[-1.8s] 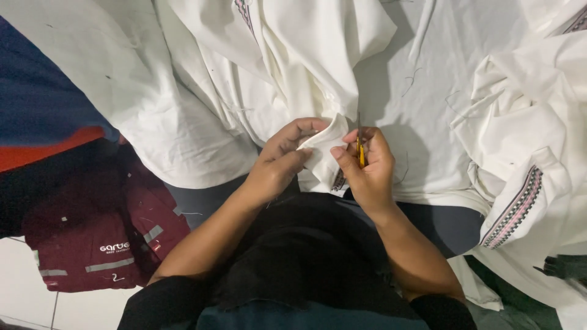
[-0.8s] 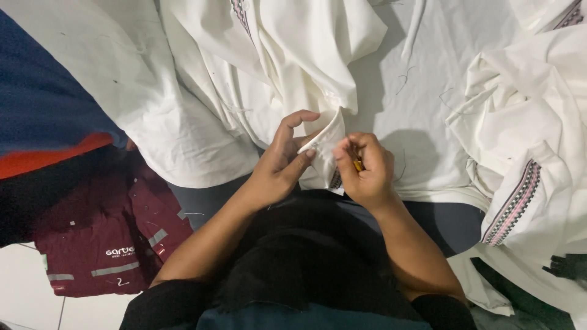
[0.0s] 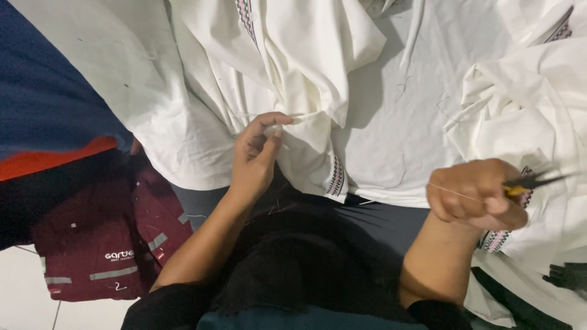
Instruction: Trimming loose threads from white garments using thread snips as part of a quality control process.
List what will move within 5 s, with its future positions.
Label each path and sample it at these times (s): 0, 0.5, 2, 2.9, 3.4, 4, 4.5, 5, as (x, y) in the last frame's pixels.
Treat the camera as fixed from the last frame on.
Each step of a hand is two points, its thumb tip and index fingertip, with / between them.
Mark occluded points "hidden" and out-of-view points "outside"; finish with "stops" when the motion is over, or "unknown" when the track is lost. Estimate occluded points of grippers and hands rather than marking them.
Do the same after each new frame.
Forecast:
yellow-handled thread snips: (526, 184) (388, 132) (374, 116) (396, 137) (368, 63) (353, 115) (366, 110) (322, 127)
white shirt with embroidered trim: (293, 69) (304, 74) (278, 105) (281, 96) (276, 49) (299, 7) (288, 5) (269, 7)
left hand: (280, 129)/(290, 123) (334, 214)/(362, 203) outside (317, 140)/(314, 130) (312, 124)/(317, 112) (307, 97)/(311, 107) (295, 90)/(292, 96) (281, 106)/(249, 92)
right hand: (489, 207)/(494, 217) (373, 132)/(368, 130) (358, 115)/(357, 113) (374, 134)/(375, 131) (336, 53)/(335, 61) (316, 102)/(334, 92) (342, 93)/(341, 98) (297, 98)/(301, 101)

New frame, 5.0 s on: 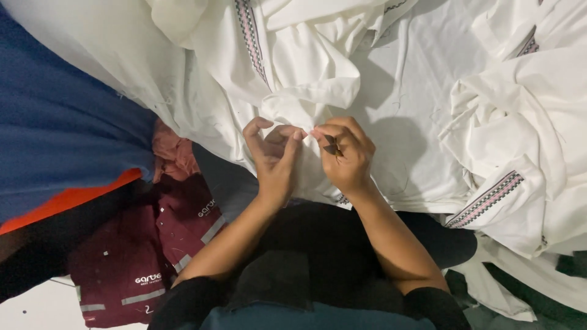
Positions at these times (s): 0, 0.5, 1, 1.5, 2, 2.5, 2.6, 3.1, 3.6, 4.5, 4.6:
yellow-handled thread snips: (334, 148) (347, 150) (340, 160) (324, 163) (315, 165) (313, 156) (313, 156) (342, 152) (332, 130) (329, 154) (325, 160)
left hand: (297, 133)/(270, 125) (308, 141)/(303, 124) (307, 146)/(307, 132) (297, 140)/(296, 142) (294, 142)/(295, 143) (293, 141)/(294, 143) (293, 141)/(294, 144) (278, 146)/(278, 139) (314, 139)/(311, 116) (299, 134)/(301, 137) (298, 133)/(299, 137)
right hand: (312, 127)/(315, 129) (328, 132)/(329, 138) (319, 142)/(321, 145) (333, 162)/(312, 160) (321, 159)/(305, 165) (316, 157)/(305, 165) (317, 157)/(306, 167) (344, 149)/(330, 148) (322, 126)/(322, 128) (337, 151)/(315, 149) (333, 154)/(312, 157)

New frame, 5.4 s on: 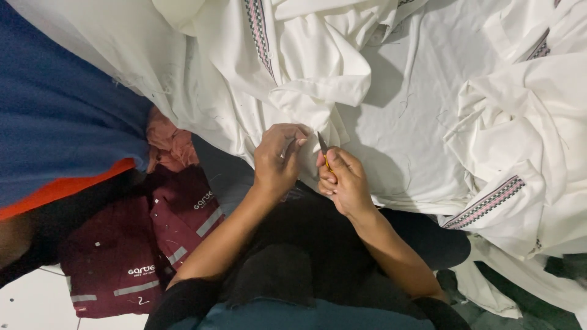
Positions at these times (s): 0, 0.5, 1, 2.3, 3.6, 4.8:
yellow-handled thread snips: (326, 156) (344, 140) (339, 155) (330, 172) (343, 147) (333, 153)
left hand: (304, 136)/(304, 139) (309, 139)/(298, 133) (307, 141)/(311, 136) (310, 147)/(314, 148) (314, 139)/(309, 122) (306, 128)/(309, 116)
right hand: (333, 151)/(318, 162) (329, 137)/(331, 135) (320, 140)/(331, 137) (319, 159)/(317, 157) (327, 142)/(327, 136) (314, 140)/(325, 137)

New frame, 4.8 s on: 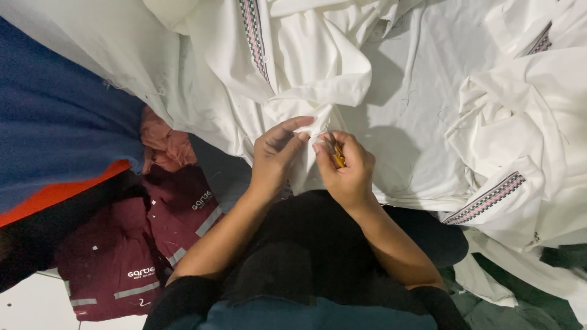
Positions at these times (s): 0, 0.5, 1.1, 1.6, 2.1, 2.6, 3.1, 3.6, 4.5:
yellow-handled thread snips: (337, 155) (330, 151) (363, 156) (422, 242) (399, 205) (351, 184) (433, 124) (404, 157) (428, 160)
white shirt with embroidered trim: (297, 62) (293, 64) (290, 64) (295, 67) (294, 72) (285, 84) (296, 79) (294, 73) (296, 45)
left hand: (309, 131)/(312, 117) (311, 136)/(310, 121) (311, 146)/(303, 118) (283, 127)/(252, 103) (227, 85)/(216, 81) (273, 132)/(225, 87) (257, 105)/(242, 82) (248, 112)/(237, 85) (173, 94)/(166, 84)
right hand: (316, 142)/(328, 139) (312, 139)/(320, 138) (349, 154)/(344, 164) (394, 229)/(392, 236) (384, 195)/(392, 191) (338, 176)/(349, 176) (411, 119)/(420, 120) (387, 133)/(395, 135) (415, 145)/(422, 149)

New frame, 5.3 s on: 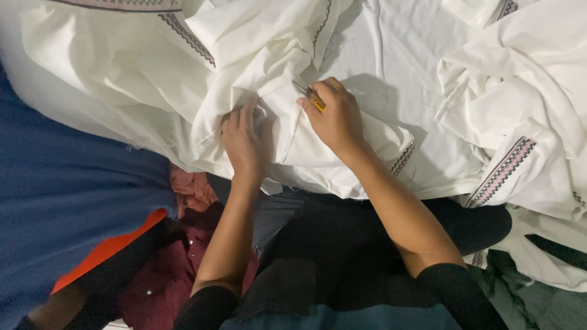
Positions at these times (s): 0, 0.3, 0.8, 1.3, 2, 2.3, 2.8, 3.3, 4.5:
yellow-handled thread snips: (313, 97) (347, 122) (319, 182) (300, 111) (326, 115) (401, 95) (418, 155) (403, 176) (401, 184)
white shirt with embroidered trim: (261, 82) (257, 85) (252, 88) (248, 92) (254, 88) (288, 91) (296, 62) (289, 89) (295, 100)
left hand: (270, 117)/(254, 99) (224, 133)/(222, 134) (194, 153)/(193, 153) (248, 124)/(244, 128) (246, 105)/(220, 77) (281, 7)/(278, 14) (161, 65)/(170, 64) (258, 135)/(246, 114) (326, 188)/(314, 165)
right hand: (301, 102)/(313, 91) (330, 111)/(332, 119) (303, 178)/(305, 176) (295, 106)/(294, 107) (315, 119)/(325, 106) (383, 89)/(388, 90) (396, 152)/(403, 149) (379, 167)/(389, 162) (385, 173)/(389, 174)

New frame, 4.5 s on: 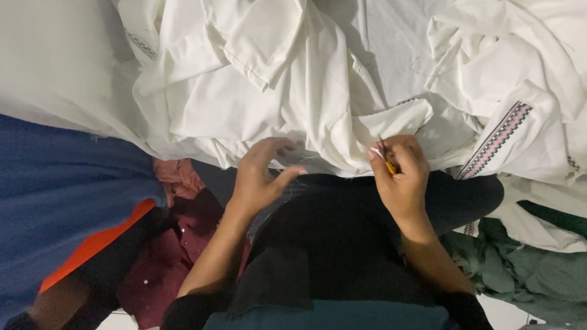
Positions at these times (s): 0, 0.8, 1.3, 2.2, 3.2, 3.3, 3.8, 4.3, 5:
yellow-handled thread snips: (388, 160) (348, 177) (327, 173) (327, 175) (363, 145) (359, 145) (361, 150) (362, 150) (371, 159)
white shirt with embroidered trim: (266, 73) (265, 83) (261, 86) (259, 85) (267, 77) stops
left hand: (309, 169)/(294, 145) (311, 160)/(313, 164) (304, 160)/(304, 167) (298, 163)/(303, 167) (328, 136)/(322, 125) (320, 131)/(319, 129) (329, 133)/(319, 121) (312, 123)/(316, 126) (293, 174)/(288, 176)
right hand: (371, 150)/(375, 150) (350, 180)/(338, 176) (334, 172)/(321, 180) (330, 165)/(315, 176) (369, 151)/(352, 144) (364, 149)/(349, 143) (364, 155)/(351, 147) (367, 156)/(351, 149) (352, 157)/(353, 147)

